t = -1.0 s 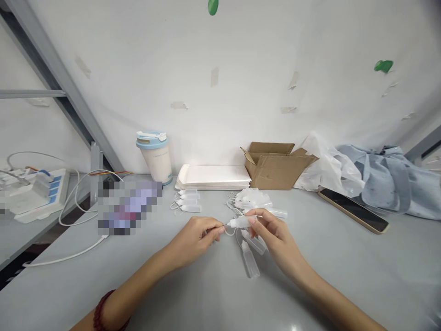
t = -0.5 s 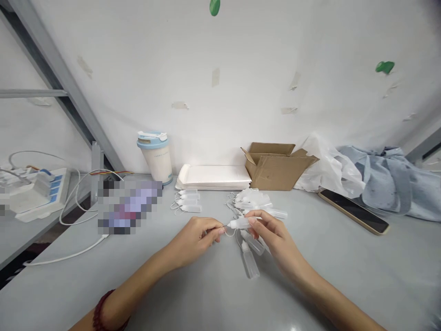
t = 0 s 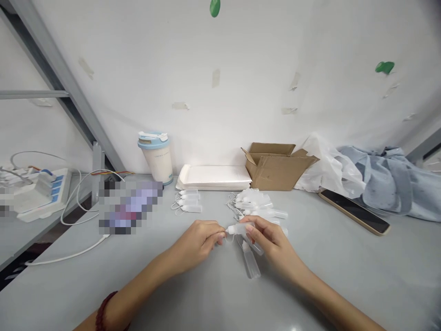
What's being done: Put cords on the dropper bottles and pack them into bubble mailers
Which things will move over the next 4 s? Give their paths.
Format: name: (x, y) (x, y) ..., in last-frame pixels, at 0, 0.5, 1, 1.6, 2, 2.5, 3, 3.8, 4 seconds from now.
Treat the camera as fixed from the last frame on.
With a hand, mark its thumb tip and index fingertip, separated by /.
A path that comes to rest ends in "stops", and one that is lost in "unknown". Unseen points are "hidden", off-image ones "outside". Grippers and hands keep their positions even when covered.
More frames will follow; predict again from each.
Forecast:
translucent dropper bottle with cord: (239, 229) (238, 230) (238, 234) (240, 227) (241, 227) (237, 228) (193, 207) (189, 224) (187, 218)
translucent dropper bottle with cord: (251, 262) (251, 262) (251, 262) (251, 262) (251, 262) (251, 262) (251, 262) (241, 251) (240, 249)
left hand: (222, 231)/(224, 247) (223, 236)/(229, 238) (222, 231)/(224, 243) (219, 223)/(221, 227) (223, 230)/(221, 237) (221, 223)/(215, 237) (178, 201)/(172, 213) (190, 209)/(184, 218) (194, 231)/(189, 231)
right hand: (247, 224)/(238, 226) (244, 227)/(236, 229) (243, 234)/(233, 233) (249, 227)/(238, 220) (250, 224)/(242, 223) (242, 231)/(240, 227) (248, 243)/(249, 243) (245, 258)/(239, 249) (242, 255)/(240, 250)

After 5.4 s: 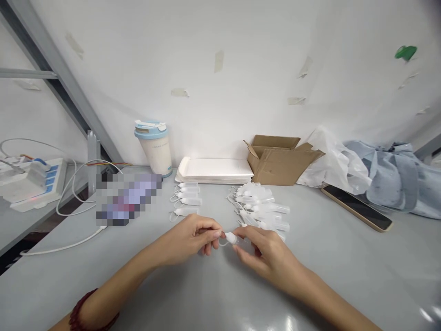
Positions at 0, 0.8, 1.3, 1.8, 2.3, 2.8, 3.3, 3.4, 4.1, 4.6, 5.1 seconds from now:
translucent dropper bottle with cord: (236, 240) (236, 240) (236, 242) (235, 242) (236, 246) (236, 251) (237, 238) (236, 237) (238, 237) (222, 230) (185, 217)
left hand: (223, 232)/(220, 251) (222, 231)/(226, 246) (223, 230)/(226, 244) (224, 232)/(228, 248) (224, 241)/(225, 254) (226, 249)/(225, 268) (223, 232)/(222, 241) (223, 234)/(222, 243) (219, 243)/(221, 244) (205, 224)/(200, 237) (178, 196)/(170, 209)
right hand: (238, 248)/(232, 240) (240, 248)/(232, 240) (239, 250)/(232, 245) (239, 252)/(231, 246) (240, 251)/(233, 251) (238, 255)/(231, 261) (239, 245)/(233, 242) (239, 246)/(232, 242) (239, 243)/(231, 237) (239, 241)/(232, 228) (249, 236)/(254, 231)

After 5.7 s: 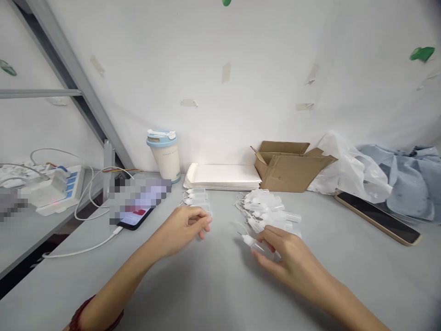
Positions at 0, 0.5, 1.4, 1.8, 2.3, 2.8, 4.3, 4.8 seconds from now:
translucent dropper bottle with cord: (254, 245) (254, 261) (256, 260) (260, 258) (259, 257) (255, 263) (239, 266) (198, 231)
left hand: (213, 218)/(211, 228) (225, 224)/(231, 233) (235, 233)/(232, 251) (237, 233)/(233, 253) (236, 232)/(231, 253) (234, 244)/(229, 261) (221, 259)/(216, 275) (186, 216)/(174, 229)
right hand: (256, 250)/(258, 252) (252, 254)/(263, 273) (254, 245)/(255, 273) (257, 245)/(261, 274) (255, 245)/(262, 273) (249, 246)/(249, 272) (243, 262)/(243, 266) (258, 234)/(250, 227)

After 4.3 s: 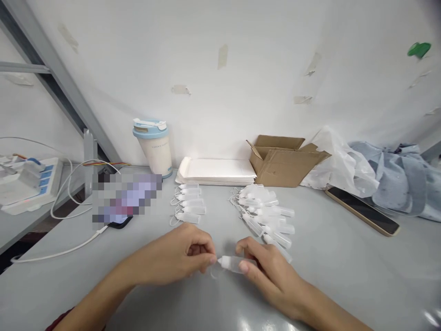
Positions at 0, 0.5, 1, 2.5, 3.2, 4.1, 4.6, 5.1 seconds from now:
translucent dropper bottle with cord: (234, 264) (191, 228) (197, 227) stops
translucent dropper bottle with cord: hidden hidden (255, 224) (256, 227) (251, 230) (244, 240) stops
left hand: (215, 258)/(210, 273) (178, 212)/(166, 227) (192, 225)/(186, 230) (229, 241)/(226, 258) (229, 238)/(230, 248) (226, 238)/(226, 249) (226, 238)/(223, 249) (226, 237)/(220, 250)
right hand: (238, 260)/(238, 263) (253, 230)/(245, 223) (259, 232)/(243, 227) (263, 221)/(259, 219) (261, 225)/(258, 225) (250, 240)/(243, 235) (249, 245)/(241, 239) (251, 240)/(245, 237)

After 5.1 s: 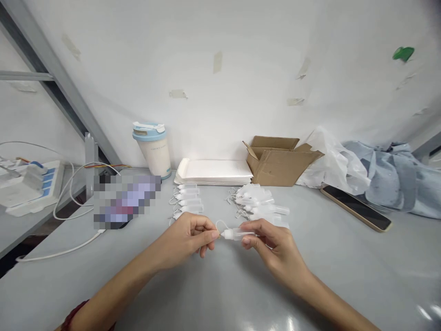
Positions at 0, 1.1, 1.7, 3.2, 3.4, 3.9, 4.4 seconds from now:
translucent dropper bottle with cord: (238, 234) (194, 202) stops
translucent dropper bottle with cord: hidden hidden (252, 214) (244, 221) (244, 222) (244, 223) (240, 230)
left hand: (222, 233)/(216, 246) (183, 196)/(181, 197) (200, 206)/(200, 203) (221, 221)/(219, 237) (221, 222)/(219, 237) (221, 221)/(219, 237) (224, 227)/(218, 245)
right hand: (246, 236)/(240, 234) (244, 227)/(241, 214) (255, 214)/(248, 212) (252, 225)/(251, 219) (253, 226)/(251, 219) (253, 226)/(246, 218) (250, 237)/(237, 226)

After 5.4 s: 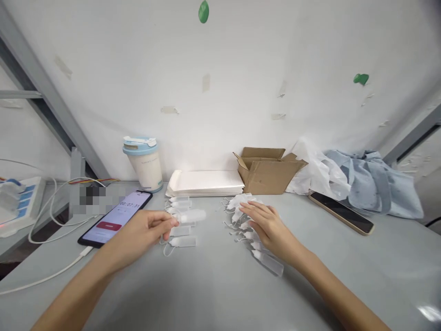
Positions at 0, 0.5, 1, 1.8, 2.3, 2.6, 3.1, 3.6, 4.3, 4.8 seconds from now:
translucent dropper bottle with cord: hidden hidden (238, 219) (234, 234) (234, 235) (232, 240) (233, 236) (232, 238) (233, 247) (235, 250)
left hand: (178, 216)/(164, 236) (173, 216)/(164, 230) (182, 217)/(174, 234) (210, 242)/(214, 239) (212, 236)/(211, 248) (212, 237)/(211, 248) (212, 236)/(211, 247) (212, 237)/(211, 248) (213, 244)/(210, 258) (213, 247)/(213, 262)
right hand: (254, 218)/(240, 207) (250, 219)/(235, 214) (248, 221)/(236, 214) (247, 225)/(237, 228) (244, 228)/(237, 234) (241, 232)/(234, 238) (243, 229)/(235, 235) (242, 231)/(236, 239) (238, 238)/(235, 250) (238, 236)/(238, 255)

